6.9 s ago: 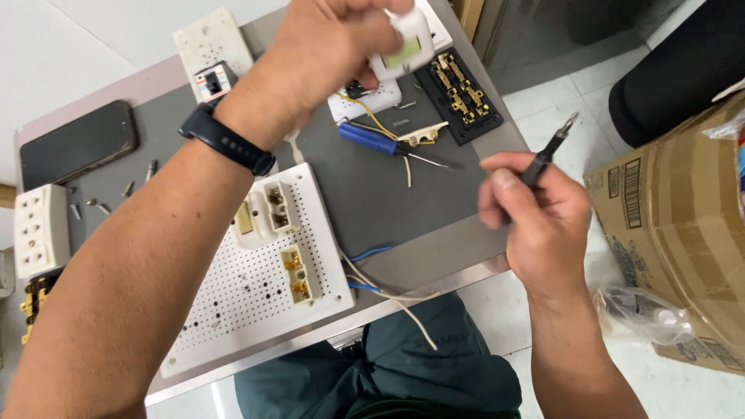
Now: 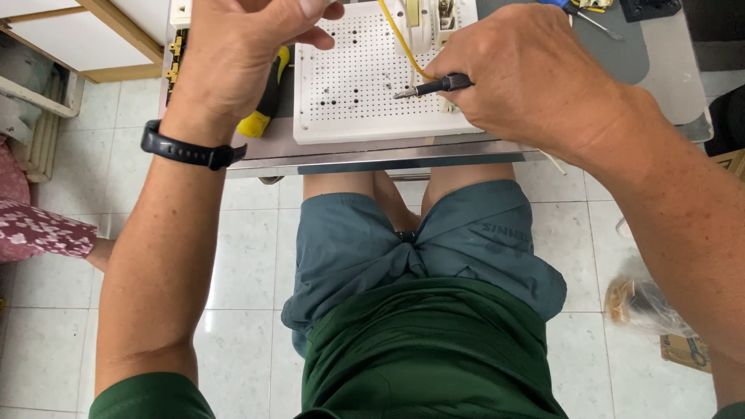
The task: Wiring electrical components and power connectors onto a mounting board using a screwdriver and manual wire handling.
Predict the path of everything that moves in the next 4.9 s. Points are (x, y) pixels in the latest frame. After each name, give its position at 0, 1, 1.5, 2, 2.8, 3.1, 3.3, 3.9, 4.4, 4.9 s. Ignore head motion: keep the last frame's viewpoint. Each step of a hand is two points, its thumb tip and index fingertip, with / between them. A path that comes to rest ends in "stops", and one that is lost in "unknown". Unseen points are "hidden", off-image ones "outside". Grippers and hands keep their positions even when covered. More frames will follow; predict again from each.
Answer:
slim black screwdriver with blue cap: (456, 81) (463, 82) (473, 81) (470, 85) (469, 79) (453, 60) (451, 61) (448, 7) (457, 121) (463, 214)
white switch with green rocker and wires: hidden (329, 2) (334, 13) (336, 19) (333, 15) (339, 14) (332, 13) (330, 22) (335, 31) (363, 11)
right hand: (455, 76)/(426, 67) (441, 80)/(433, 75) (443, 90)/(438, 75) (440, 100)/(429, 73) (433, 91)/(432, 63) (416, 64)/(430, 39) (411, 105)/(416, 20) (410, 63)/(411, 49) unknown

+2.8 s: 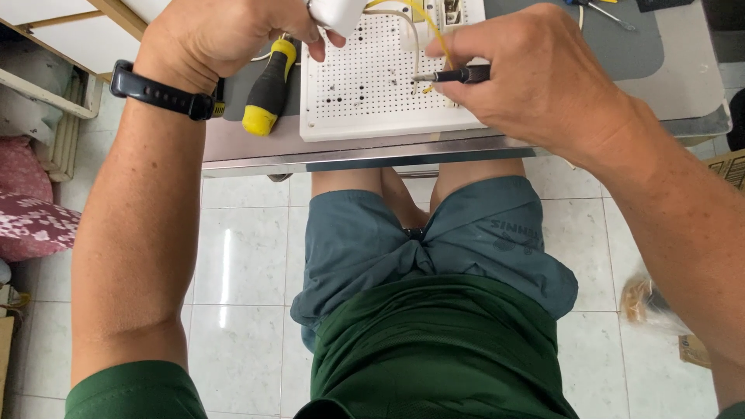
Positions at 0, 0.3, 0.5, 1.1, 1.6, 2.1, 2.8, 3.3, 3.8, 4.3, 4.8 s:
white perforated mounting board: (393, 64) (393, 64) (393, 64) (393, 64) (393, 64) (393, 64) (455, 101) (461, 113) (454, 120) stops
slim black screwdriver with blue cap: (475, 73) (459, 55) (456, 55) (454, 1) (463, 117) (470, 211) (521, 194) (554, 153) (573, 66) (582, 21) (569, 46)
white switch with green rocker and wires: (338, 12) (344, 10) (337, 10) (334, 19) (340, 28) (368, 7) (374, 77) (402, 94) (426, 73) (458, 54) (404, 95)
left hand: (323, 49)/(326, 45) (327, 51)/(331, 54) (325, 55)/(325, 44) (320, 60)/(364, 9) (323, 65)/(352, 27) (349, 24)/outside (378, 104)/(375, 74) (391, 122)/(393, 72) (402, 99)/(432, 48) (440, 91)/(462, 54) (391, 125)/(410, 93)
right hand: (439, 87)/(437, 57) (422, 59)/(435, 33) (417, 100)/(421, 15) (416, 58)/(417, 45) unknown

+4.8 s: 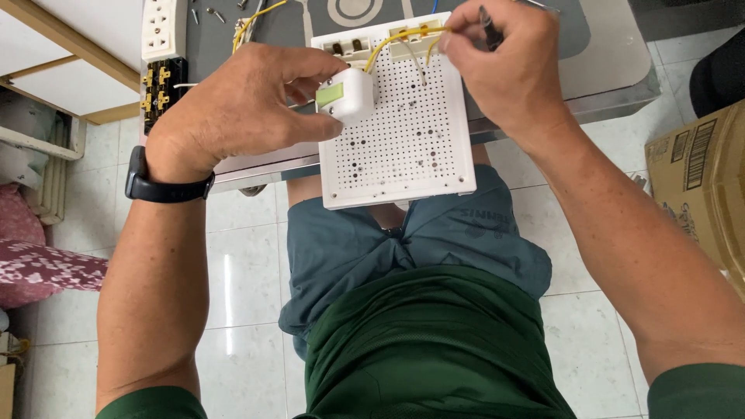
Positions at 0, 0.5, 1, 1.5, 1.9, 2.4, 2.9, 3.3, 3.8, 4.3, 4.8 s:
white perforated mounting board: (391, 112) (391, 112) (391, 112) (391, 112) (395, 101) (401, 104) (403, 103) (399, 103) (373, 119) (398, 137) (402, 132)
slim black screwdriver with blue cap: (492, 35) (482, 71) (464, 82) (528, 141) (491, 182) (496, 197) (492, 202) (486, 205) (460, 209) (488, 205) (483, 203)
white switch with green rocker and wires: (345, 97) (347, 94) (348, 93) (351, 83) (341, 108) (313, 110) (308, 85) (302, 132) (323, 149) (386, 98) (403, 78)
left hand: (336, 125)/(351, 94) (339, 124)/(354, 91) (341, 124)/(358, 87) (357, 109)/(366, 72) (331, 134)/(302, 113) (318, 141)/(334, 85) (322, 79)/(332, 80) (340, 112)/(347, 145) (368, 117)/(363, 152) (391, 126)/(405, 44) (405, 107)/(427, 39)
right hand: (444, 32)/(451, 37) (448, 63)/(447, 60) (447, 72)/(445, 78) (472, 141)/(489, 161) (447, 168)/(434, 157) (451, 182)/(440, 159) (448, 190)/(435, 175) (444, 195)/(438, 191) (421, 205)/(422, 209) (447, 190)/(424, 183) (444, 183)/(430, 192)

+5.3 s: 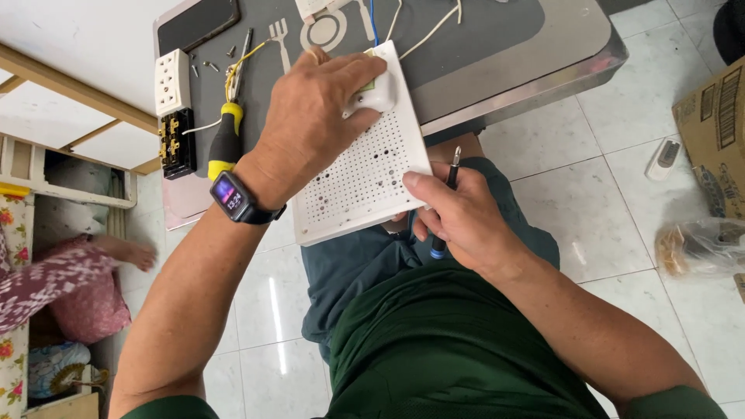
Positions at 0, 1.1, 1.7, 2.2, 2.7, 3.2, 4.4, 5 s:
white perforated mounting board: (352, 149) (327, 116) (323, 110) (312, 103) (309, 110) (307, 115) (314, 114) (314, 114)
slim black screwdriver with blue cap: (447, 196) (350, 231) (421, 93) (419, 108) (470, 229) (474, 255) (487, 241) (491, 239)
white switch with green rocker and wires: (370, 92) (346, 97) (341, 96) (330, 111) (319, 112) (318, 116) (331, 101) (331, 102)
left hand: (373, 111)/(381, 66) (363, 121)/(345, 78) (355, 115)/(343, 81) (335, 136)/(326, 90) (334, 139)/(305, 85) (328, 134)/(318, 101) (338, 123)/(334, 87) (339, 120)/(342, 95)
right hand: (408, 179)/(413, 201) (306, 217)/(310, 234) (391, 96)/(421, 101) (388, 115)/(401, 111) (452, 226)/(443, 227) (449, 249)/(439, 232) (467, 235)/(453, 225) (467, 234)/(454, 224)

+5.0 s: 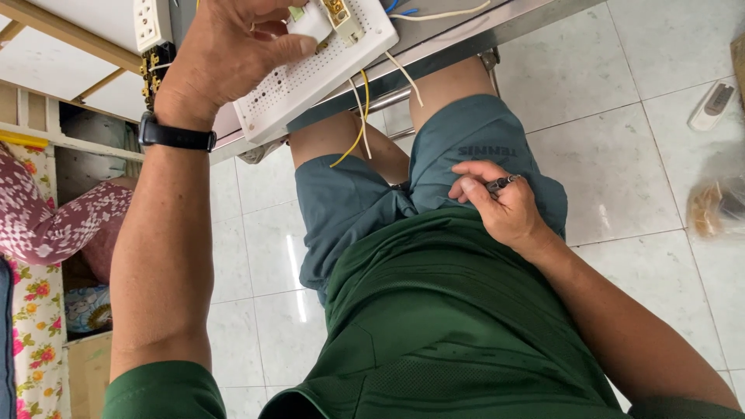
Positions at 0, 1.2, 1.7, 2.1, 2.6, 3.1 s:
slim black screwdriver with blue cap: (494, 186) (495, 185) (496, 184) (503, 172) (473, 92) outside
white switch with green rocker and wires: (307, 20) (304, 33) stops
left hand: (318, 44)/(319, 10) (314, 58)/(304, 9) (314, 56)/(304, 6) (315, 55)/(306, 7) (309, 41)/(297, 6) (317, 49)/outside
right hand: (467, 181)/(454, 171) (467, 179)/(456, 170) (467, 177)/(456, 169) (481, 168)/(465, 155) (453, 109)/(447, 55) outside

